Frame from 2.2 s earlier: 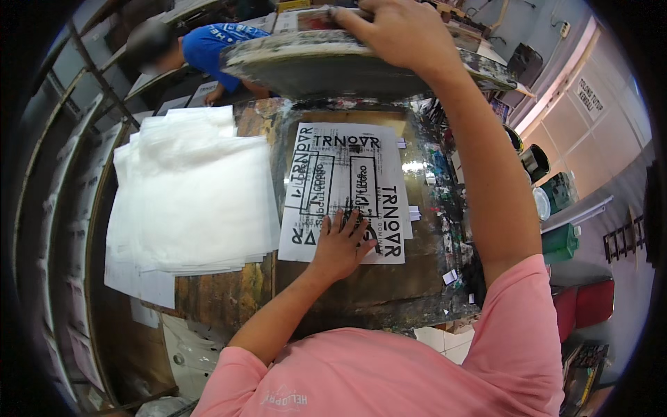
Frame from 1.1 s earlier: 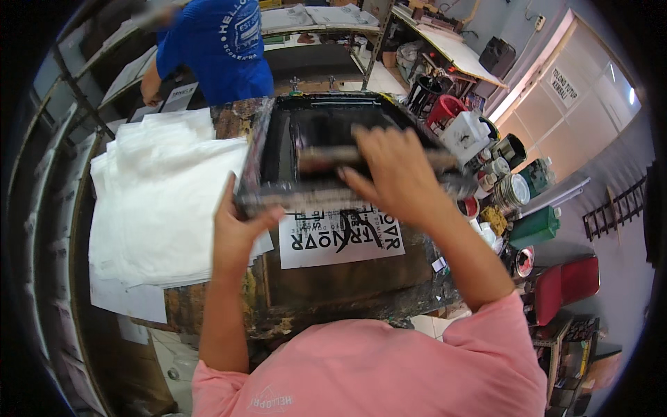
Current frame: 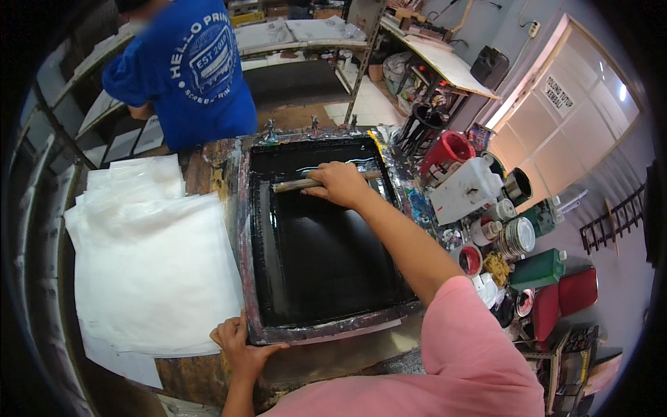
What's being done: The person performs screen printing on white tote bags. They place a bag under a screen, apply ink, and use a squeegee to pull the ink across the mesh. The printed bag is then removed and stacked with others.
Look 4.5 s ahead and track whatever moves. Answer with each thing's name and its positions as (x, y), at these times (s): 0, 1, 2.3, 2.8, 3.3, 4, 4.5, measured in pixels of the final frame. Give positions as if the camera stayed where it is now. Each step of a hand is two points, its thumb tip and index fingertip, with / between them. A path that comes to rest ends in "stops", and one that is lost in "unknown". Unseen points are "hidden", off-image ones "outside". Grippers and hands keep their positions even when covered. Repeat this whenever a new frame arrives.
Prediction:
ink-stained screen printing frame: (328, 235) (365, 182) (288, 121) (289, 142) (308, 182) (365, 200) (361, 201)
wooden squeegee: (327, 181) (379, 125) (288, 50) (298, 68) (351, 106) (391, 150) (307, 145)
test sheet covered in overlapping black prints: hidden (322, 257) outside outside hidden hidden hidden
white plastic bag: hidden hidden hidden hidden (172, 288) (328, 245) (330, 246)
left hand: (288, 349)/(242, 310) (281, 327)/(245, 303) unknown
right hand: (304, 192)/(312, 180) (296, 117)/(339, 106) (350, 83)/(358, 52) (351, 86)/(370, 57) (317, 127)/(344, 83) (326, 125)/(379, 166) (337, 96)/(382, 166)

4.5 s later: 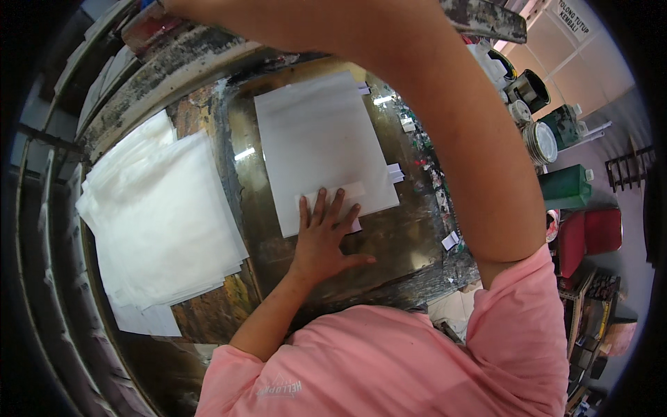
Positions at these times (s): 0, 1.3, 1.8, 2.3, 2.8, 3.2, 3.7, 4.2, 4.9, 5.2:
ink-stained screen printing frame: (261, 54) (319, 143) (314, 145) (322, 142) (320, 144) (321, 148) (321, 141) (246, 49) (236, 87) (245, 96)
wooden squeegee: (172, 21) (314, 83) (326, 131) (353, 219) (317, 125) (308, 91) (350, 208) (239, 14) (254, 18) (268, 27)
white plastic bag: (323, 154) hidden hidden hidden hidden hidden hidden (288, 153) (212, 195) (139, 223)
left hand: (372, 262)/(355, 206) (294, 271)/(241, 237) (294, 269)/(239, 235) (288, 262)/(242, 233) (291, 274)/(247, 243) (288, 275)/(240, 243) (252, 247)/(215, 221) (247, 104)/(240, 99) (149, 207)/(152, 208) (127, 244)/(113, 248)
right hand: outside/(276, 13) (311, 92)/(294, 79) (311, 151)/(310, 130) (333, 237)/(332, 212) (305, 141)/(298, 120) (287, 106)/(292, 93) (319, 221)/(328, 191) outside/(283, 6) (224, 23)/outside (239, 39)/(284, 1)

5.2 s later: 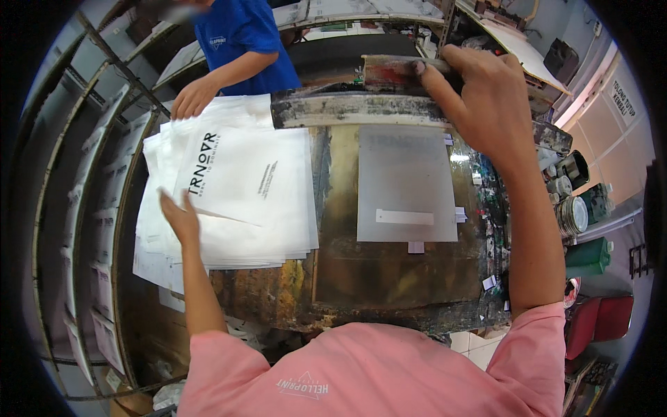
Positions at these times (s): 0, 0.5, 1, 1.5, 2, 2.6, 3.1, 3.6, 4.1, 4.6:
ink-stained screen printing frame: (406, 112) (426, 106) (468, 92) (422, 144) (403, 176) (403, 173) (411, 169) (434, 109) (456, 86) (452, 116)
wooden squeegee: (438, 75) (443, 71) (463, 67) (455, 134) (414, 243) (405, 114) (422, 230) (458, 85) (463, 61) (450, 88)
white plastic bag: (235, 175) (263, 161) (263, 161) (263, 161) (263, 161) hidden hidden hidden hidden hidden
white plastic bag: hidden (365, 185) (410, 185) (425, 186) (425, 186) (425, 186) (425, 186) (425, 186) (413, 177) (251, 182)
left hand: (188, 197)/(172, 194) (406, 279)/(401, 217) (451, 286)/(449, 224) (339, 196)/(301, 156) (347, 275)/(318, 229) (347, 277)/(309, 230) (348, 262)/(310, 219) (341, 132)/(333, 123) (329, 118)/(325, 117) (182, 200)/(185, 203)
right hand: (424, 74)/(447, 61) (409, 58)/(444, 50) (408, 33)/(461, 78) (412, 138)/(439, 102) (398, 254)/(402, 230) (385, 120)/(395, 115) (399, 236)/(413, 221) (417, 78)/(443, 80) (409, 51)/(439, 57) (406, 80)/(431, 77)

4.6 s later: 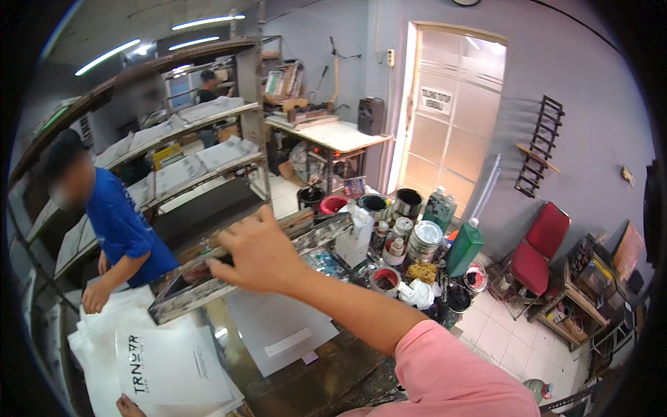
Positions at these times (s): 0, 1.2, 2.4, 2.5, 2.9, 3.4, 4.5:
ink-stained screen printing frame: (255, 266) (236, 249) (271, 310) (271, 311) (271, 308) (270, 304) (223, 262)
wooden squeegee: (245, 248) (233, 228) (288, 324) (272, 302) (252, 267) (303, 342) (229, 231)
white plastic bag: (167, 365) (191, 320) hidden hidden hidden hidden hidden
white plastic bag: hidden (270, 306) hidden hidden hidden hidden (233, 334)
left hand: (121, 393)/(125, 395) (355, 362)/(321, 326) (281, 405)/(236, 384) (282, 405)/(236, 385) (279, 404)/(229, 385) (258, 385)/(215, 371) (170, 354)/(172, 358)
right hand: (214, 262)/(232, 245) (186, 233)/(232, 235) (283, 339)/(274, 324) (266, 315)/(263, 303) (240, 279)/(246, 269) (289, 357)/(292, 340) (211, 232)/(229, 218)

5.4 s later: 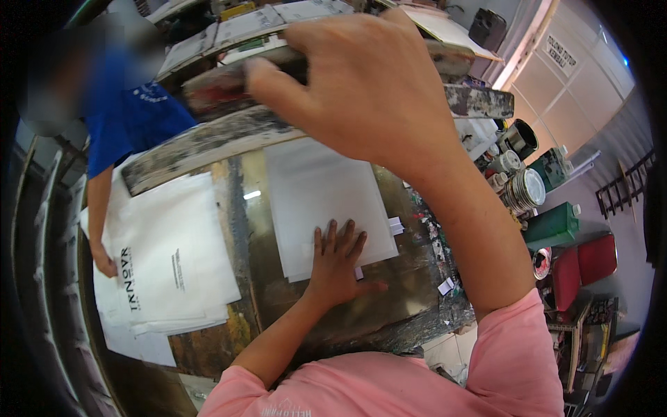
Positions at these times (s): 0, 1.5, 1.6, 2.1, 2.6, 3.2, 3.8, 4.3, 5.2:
ink-stained screen printing frame: (307, 120) (326, 195) (324, 196) (327, 195) (325, 191) (298, 127) (287, 109) (291, 146) (312, 126)
wooden squeegee: (323, 73) (353, 275) (349, 264) (319, 130) (351, 236) (331, 97) (317, 72) (333, 102) (320, 89)
white plastic bag: (331, 208) hidden hidden hidden hidden (306, 223) (279, 214) (137, 232) (175, 249)
left hand: (383, 288)/(360, 234) (294, 310)/(250, 273) (295, 314)/(250, 274) (295, 319)/(244, 279) (290, 306)/(243, 271) (250, 173)/(242, 163) (222, 180)/(221, 179) (113, 268)/(106, 276) (394, 298)/(375, 238)
right hand: (264, 74)/(310, 61) (333, 292)/(336, 270) (333, 279)/(331, 254) (296, 143)/(309, 133) (329, 247)/(337, 227) (281, 110)/(316, 84) (277, 84)/(319, 66) (289, 110)/(330, 96) (248, 72)/(330, 94)

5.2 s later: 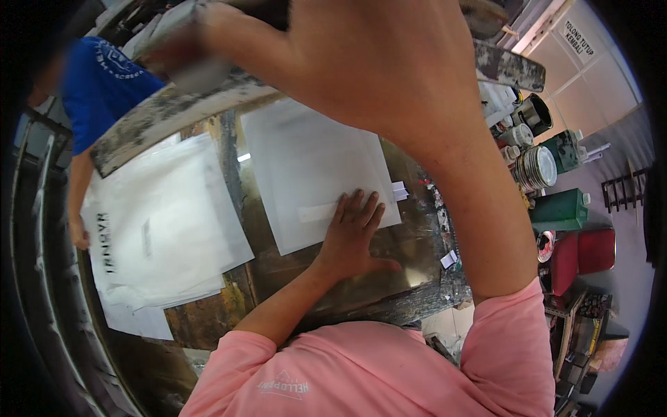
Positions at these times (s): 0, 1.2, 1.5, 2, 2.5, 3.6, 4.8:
ink-stained screen printing frame: (302, 73) (322, 153) (326, 157) (319, 155) (295, 152) (254, 78) (314, 44)
wooden squeegee: (313, 26) (357, 242) (332, 150) (323, 107) (349, 200) (279, 16) outside
white plastic bag: (318, 172) hidden hidden hidden (309, 252) (221, 207) (147, 214)
left hand: (395, 268)/(377, 203) (291, 277)/(246, 241) (291, 284)/(245, 245) (290, 282)/(238, 243) (256, 248)/(202, 214) (152, 224)/(159, 229) (392, 268)/(373, 203)
right hand: (216, 10)/(327, 34) (337, 258)/(336, 232) (316, 166)/(315, 144) (304, 120)/(312, 106) (335, 215)/(347, 188) (259, 21)/(318, 10) outside

